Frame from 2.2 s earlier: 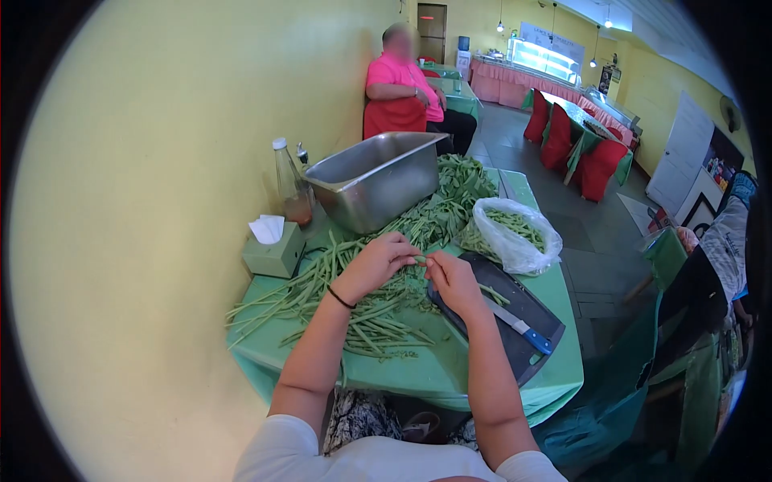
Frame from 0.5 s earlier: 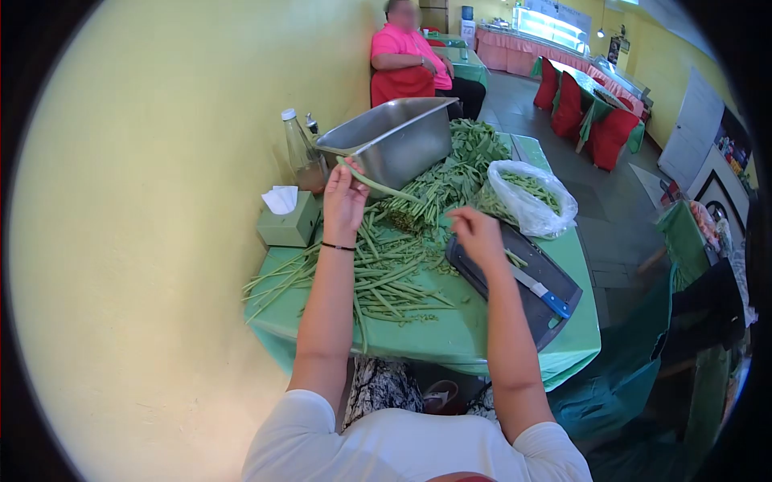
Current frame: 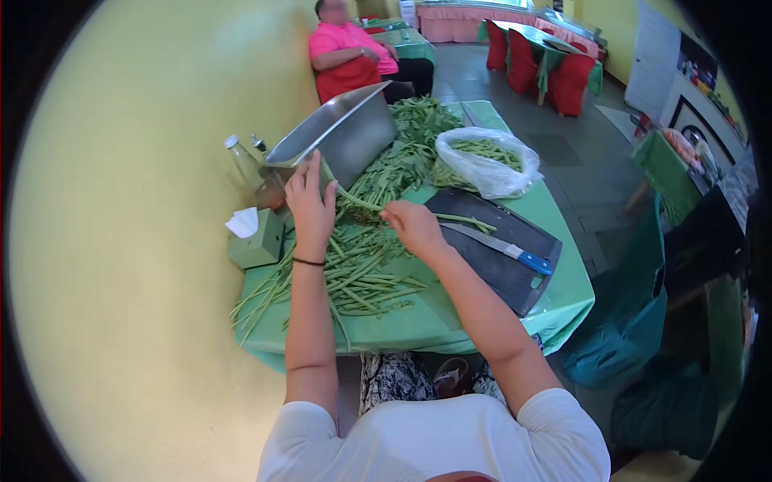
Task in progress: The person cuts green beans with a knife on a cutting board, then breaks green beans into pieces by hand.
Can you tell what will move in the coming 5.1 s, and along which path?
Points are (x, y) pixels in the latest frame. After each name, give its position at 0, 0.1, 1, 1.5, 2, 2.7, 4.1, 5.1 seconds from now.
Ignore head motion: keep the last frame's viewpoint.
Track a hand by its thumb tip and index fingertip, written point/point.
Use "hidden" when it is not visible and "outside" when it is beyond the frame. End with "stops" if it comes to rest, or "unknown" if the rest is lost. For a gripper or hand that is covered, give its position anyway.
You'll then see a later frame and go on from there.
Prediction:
long green bean: (350, 196) (360, 195) (326, 136) (477, 222) (461, 207) stops
green bean: hidden hidden hidden hidden hidden (365, 220) (329, 200) (377, 207)
left hand: (332, 183)/(324, 163) (351, 190)/(353, 168) (303, 113)/(321, 108) (488, 212)/(487, 211) (360, 229)/(358, 227) (360, 235)/(359, 228) (318, 173)/(321, 171) (373, 199)/(377, 195)
right hand: (392, 216)/(391, 217) (392, 218)/(391, 218) (389, 229)/(388, 226) (386, 232)/(383, 221) (393, 222)/(391, 220) (393, 213)/(390, 208) (391, 223)/(390, 227) (394, 206)/(390, 204)

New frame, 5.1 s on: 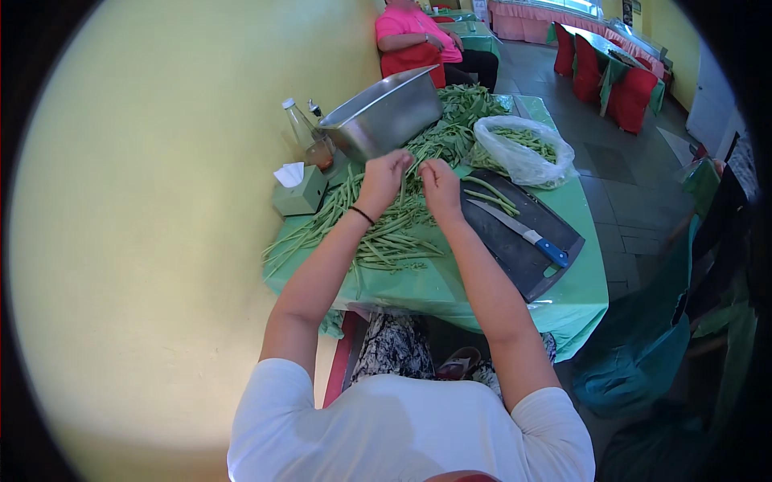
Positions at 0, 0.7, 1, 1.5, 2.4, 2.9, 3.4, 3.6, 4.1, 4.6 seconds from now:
green bean: (408, 172) (504, 201) (484, 184) (484, 184) hidden hidden hidden hidden hidden hidden
green bean: hidden hidden hidden (403, 204) (412, 168) (406, 180) (404, 173) (371, 160) (385, 169) (395, 172)
left hand: (401, 161)/(406, 159) (510, 187)/(515, 183) (403, 178)/(398, 177) (391, 206)/(395, 202) (402, 177)/(405, 171) (395, 179)/(403, 174) (392, 168)/(400, 162) (342, 149)/(345, 141) (347, 150)/(352, 144) (370, 151)/(370, 143)
right hand: (422, 172)/(419, 171) (417, 204)/(414, 202) (427, 191)/(425, 186) (413, 203)/(411, 199) (424, 172)/(422, 167) (414, 187)/(417, 188) (409, 171)/(401, 181) (413, 182)/(411, 188) (406, 191)/(405, 187) (411, 182)/(410, 177)

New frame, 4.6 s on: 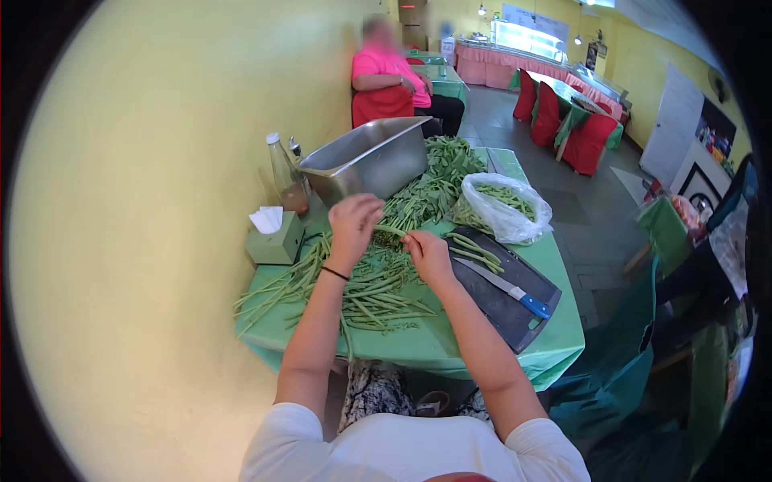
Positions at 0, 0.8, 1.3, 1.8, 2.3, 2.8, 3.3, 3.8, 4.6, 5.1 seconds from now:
green bean: (390, 230) (404, 236) (474, 188) (509, 270) (492, 264) stops
green bean: hidden hidden hidden hidden hidden (334, 219) (406, 231) (411, 239) (383, 238) (369, 264)
right hand: (408, 242)/(406, 237) (415, 242)/(411, 243) (413, 253)/(415, 258) (406, 263)/(406, 259) (414, 249)/(415, 247) (415, 247)/(415, 245) (419, 236)/(417, 230) (416, 243)/(413, 239) (398, 260)/(396, 260) (380, 262)/(378, 258)

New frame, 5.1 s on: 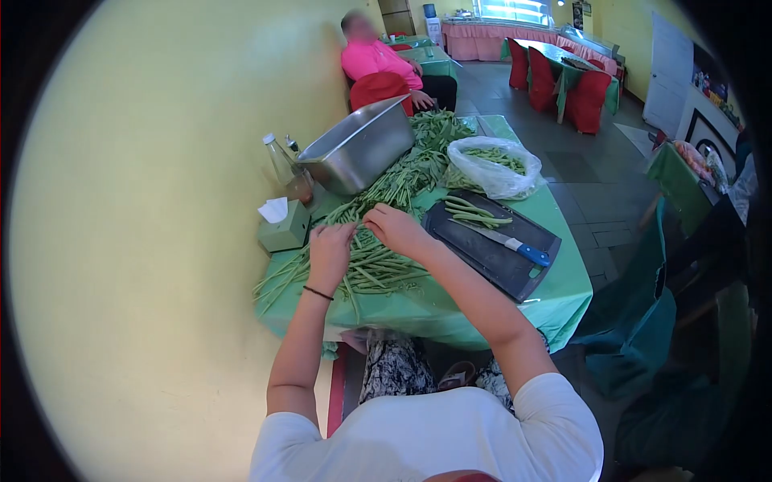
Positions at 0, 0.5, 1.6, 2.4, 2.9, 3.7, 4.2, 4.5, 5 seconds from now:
green bean: (357, 225) (349, 242) (445, 205) (440, 218) hidden hidden hidden hidden hidden
green bean: hidden hidden hidden (357, 232) (422, 183) (468, 199) (477, 203) stops
pile of green beans: (362, 261) (362, 261) (362, 261) (362, 261) (362, 261) (362, 261) (362, 261) (360, 257) (355, 241)
left hand: (352, 234)/(353, 222) (347, 251)/(347, 243) (327, 269)/(323, 260) (335, 273)/(327, 272) (327, 247)/(321, 245) (374, 256)/(370, 253) (359, 250)/(354, 239) (361, 283)/(355, 261) (352, 261)/(342, 243)
right hand: (372, 226)/(370, 223) (369, 239)/(362, 236) (454, 204)/(454, 199) (359, 236)/(355, 228) (425, 199)/(421, 192) (468, 204)/(465, 199) (440, 253)/(432, 244) (408, 283)/(405, 251) (457, 254)/(459, 235)

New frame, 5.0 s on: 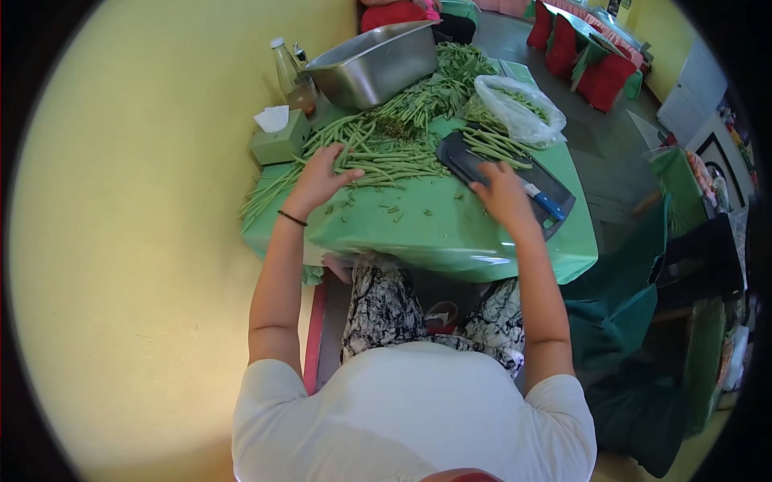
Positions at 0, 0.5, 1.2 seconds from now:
left hand: (362, 178)/(351, 157) (429, 199)/(414, 190) (443, 173)/(434, 167)
right hand: (477, 188)/(482, 168) (539, 203)/(545, 188) (552, 214)/(555, 201)

